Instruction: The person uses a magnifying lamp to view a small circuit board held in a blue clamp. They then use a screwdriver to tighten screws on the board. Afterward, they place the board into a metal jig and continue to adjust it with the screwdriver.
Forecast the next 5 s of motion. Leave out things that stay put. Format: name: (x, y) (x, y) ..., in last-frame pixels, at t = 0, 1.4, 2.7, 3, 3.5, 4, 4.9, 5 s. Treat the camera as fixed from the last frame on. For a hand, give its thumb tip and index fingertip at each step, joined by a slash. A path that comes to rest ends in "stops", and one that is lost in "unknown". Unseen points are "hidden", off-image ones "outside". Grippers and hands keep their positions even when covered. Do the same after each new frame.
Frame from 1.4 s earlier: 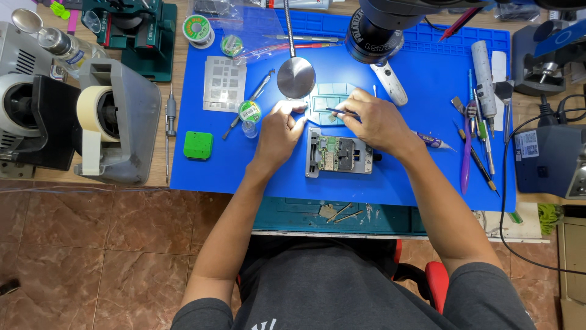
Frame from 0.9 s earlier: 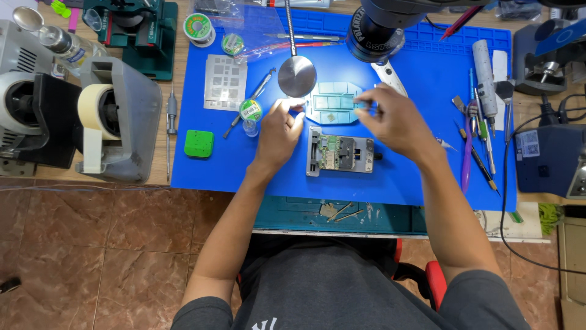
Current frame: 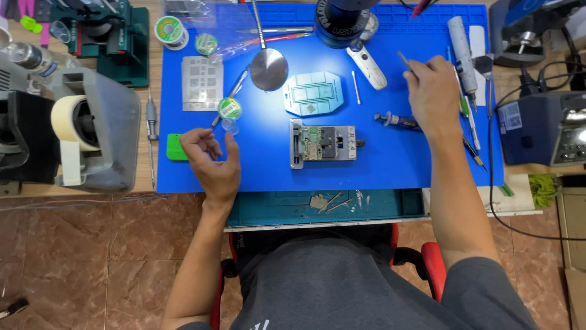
metal tweezers: (407, 63) (392, 85) stops
syringe dispenser with black plunger: (405, 122) (347, 80) (338, 77) stops
left hand: (225, 133)/(209, 130) (246, 150)/(263, 156) (269, 137)/(273, 128) stops
right hand: (404, 73)/(410, 64) (370, 56)/(350, 91) (348, 52)/(344, 88) stops

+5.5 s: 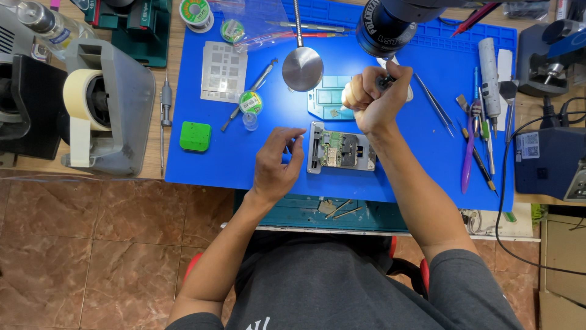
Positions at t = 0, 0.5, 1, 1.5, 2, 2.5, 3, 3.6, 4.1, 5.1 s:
left hand: (297, 138)/(305, 130) (298, 134)/(308, 125) (322, 114)/(324, 106) (328, 116)/(331, 109) stops

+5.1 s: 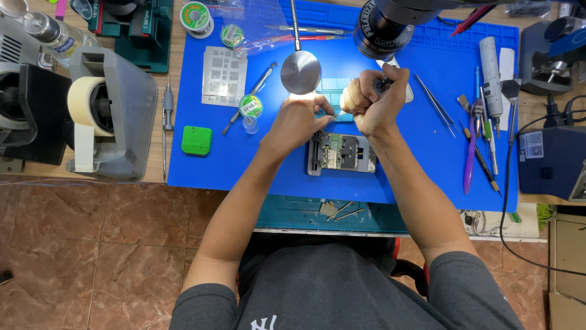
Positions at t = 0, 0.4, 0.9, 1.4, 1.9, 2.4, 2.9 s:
syringe dispenser with black plunger: (376, 89) (376, 89) (375, 89) (376, 88) (391, 92) (444, 117) (415, 153)
left hand: (328, 119)/(332, 113) (328, 121)/(330, 115) (327, 122)/(330, 115) (327, 121)/(330, 114) (328, 120)/(330, 114) (326, 107)/(327, 99) (318, 125)/(312, 122)
right hand: (386, 61)/(377, 99) (386, 62)/(377, 99) (384, 64)/(376, 100) (387, 64)/(377, 99) (418, 63)/(398, 100) (459, 108)/(428, 111) (429, 126)/(435, 115)

